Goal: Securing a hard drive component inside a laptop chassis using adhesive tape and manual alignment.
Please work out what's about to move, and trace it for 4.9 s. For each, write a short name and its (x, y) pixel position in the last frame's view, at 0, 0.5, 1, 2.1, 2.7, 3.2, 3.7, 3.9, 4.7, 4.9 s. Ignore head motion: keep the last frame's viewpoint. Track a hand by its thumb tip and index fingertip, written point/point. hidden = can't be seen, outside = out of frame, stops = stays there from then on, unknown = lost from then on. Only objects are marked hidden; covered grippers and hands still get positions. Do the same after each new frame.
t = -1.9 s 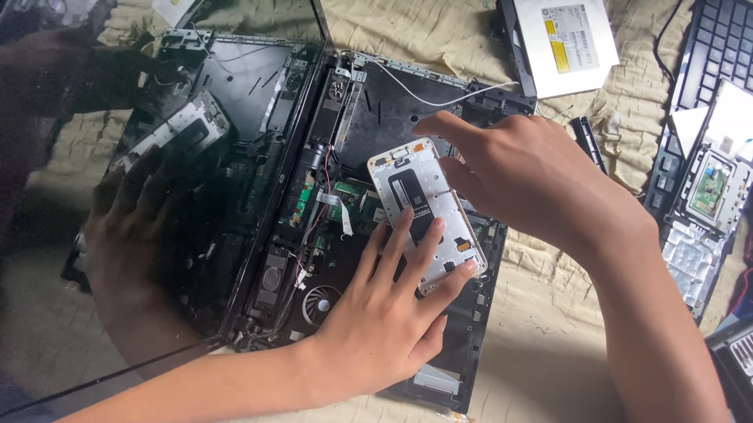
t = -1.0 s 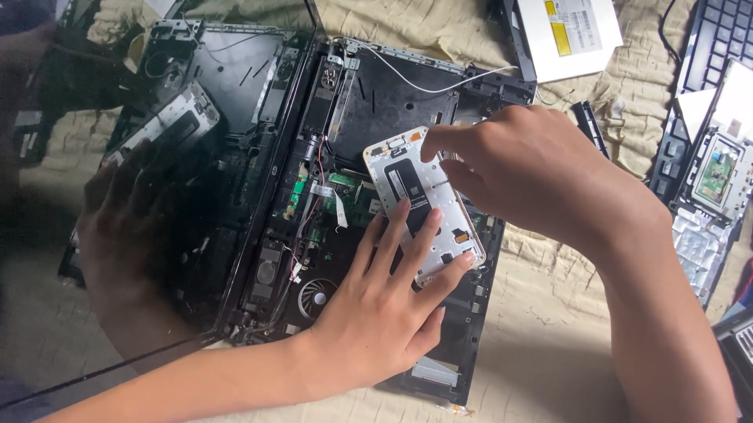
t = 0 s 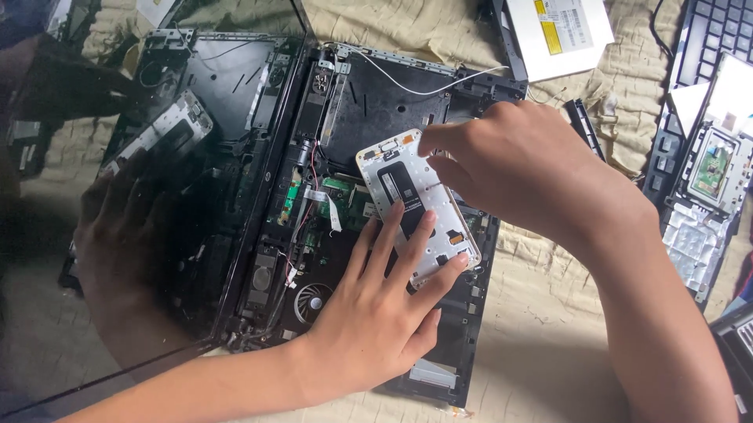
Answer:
slim translucent white pointed tool: hidden hidden (473, 170) (517, 127) (500, 131) (464, 130) hidden hidden hidden hidden
right hand: (443, 156)/(461, 170) (439, 178)/(424, 162) (453, 172)/(428, 167) (491, 116)/(481, 112) (482, 108)/(475, 113) (442, 146)/(433, 141) (441, 146)/(469, 164) (440, 148)/(446, 154) (450, 162)/(483, 185) (451, 165)/(486, 192)

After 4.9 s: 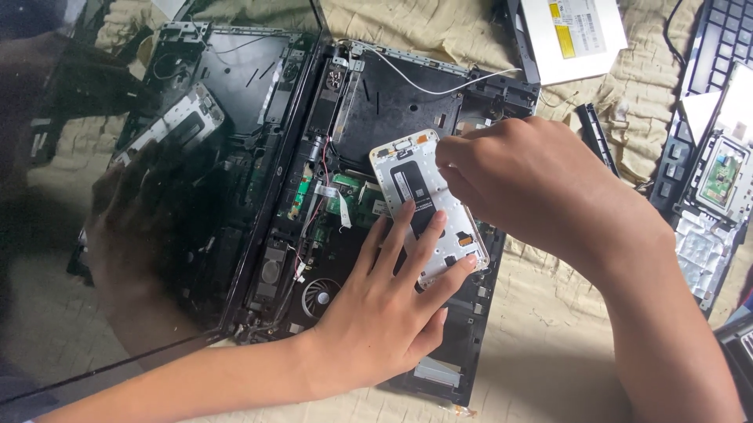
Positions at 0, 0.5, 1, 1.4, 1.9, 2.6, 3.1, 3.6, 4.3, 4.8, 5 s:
right hand: (461, 165)/(496, 193) (463, 161)/(492, 184) (457, 158)/(495, 192) (460, 157)/(496, 188) (456, 161)/(493, 188) (458, 158)/(496, 185) (461, 158)/(493, 188) (456, 158)/(502, 191) (473, 161)/(490, 181) (470, 160)/(502, 193) (486, 173)/(491, 191)

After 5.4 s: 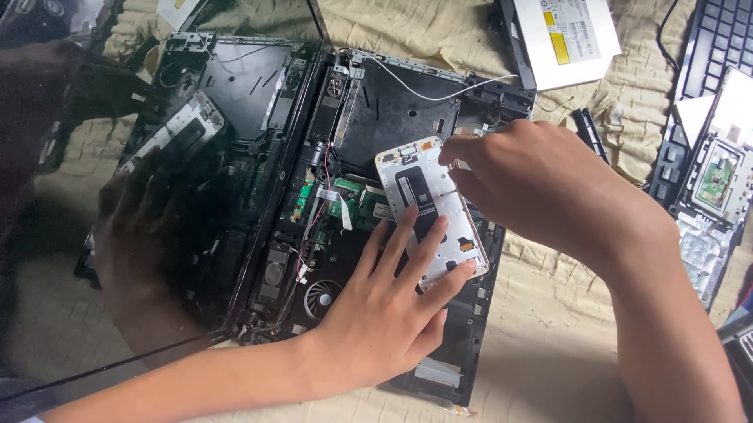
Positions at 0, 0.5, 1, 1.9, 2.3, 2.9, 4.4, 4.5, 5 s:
slim translucent white pointed tool: hidden hidden hidden hidden hidden hidden (487, 174) (474, 190) (440, 199)
right hand: (479, 169)/(493, 192) (477, 172)/(480, 184) (481, 174)/(491, 191) (451, 167)/(480, 179) (445, 167)/(466, 164) (459, 164)/(495, 200) (466, 197)/(457, 149) (481, 203)/(462, 166) (500, 169)/(494, 202)

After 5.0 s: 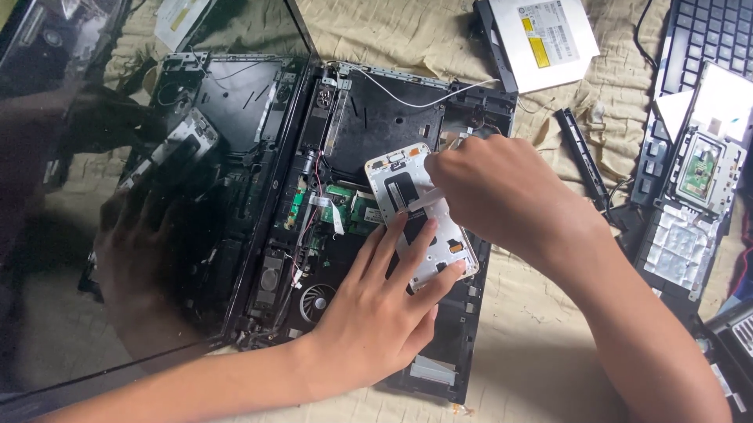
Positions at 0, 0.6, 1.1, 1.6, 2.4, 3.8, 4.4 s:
slim translucent white pointed tool: (428, 200) (425, 202) (422, 209) (423, 208) (439, 194) (390, 79) hidden
right hand: (484, 169)/(479, 201) (467, 178)/(466, 194) (479, 180)/(471, 206) (479, 183)/(452, 197) (471, 185)/(473, 196) (351, 84)/(380, 66) (367, 129)/(396, 138)

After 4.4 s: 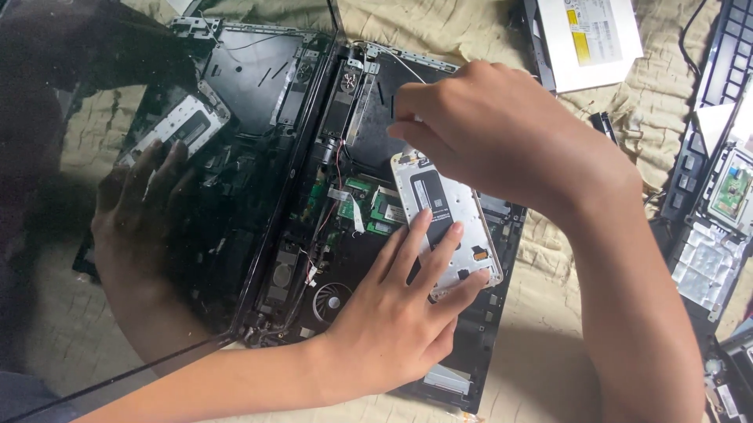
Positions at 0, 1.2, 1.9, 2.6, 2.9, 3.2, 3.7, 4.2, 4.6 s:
right hand: (400, 126)/(429, 138) (372, 135)/(418, 150) (384, 125)/(415, 144) (389, 132)/(373, 129) (391, 130)/(368, 126) (392, 132)/(368, 124) (399, 131)/(362, 124) (401, 136)/(367, 127) (396, 135)/(368, 128)

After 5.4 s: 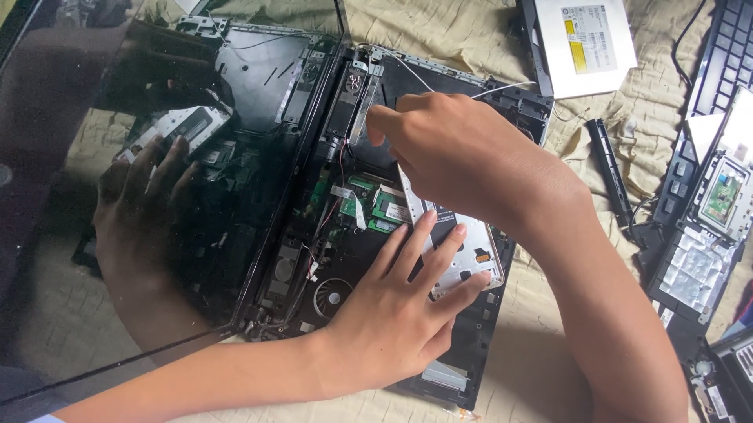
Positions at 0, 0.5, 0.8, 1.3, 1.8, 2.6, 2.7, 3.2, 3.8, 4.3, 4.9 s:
right hand: (413, 136)/(378, 135) (437, 142)/(387, 143) (442, 147)/(383, 145) (371, 135)/(399, 145) (397, 127)/(386, 124) (388, 125)/(351, 102) (407, 129)/(358, 101) (383, 129)/(387, 123) (368, 149)/(390, 127) (385, 139)/(396, 127) (383, 138)/(418, 149)

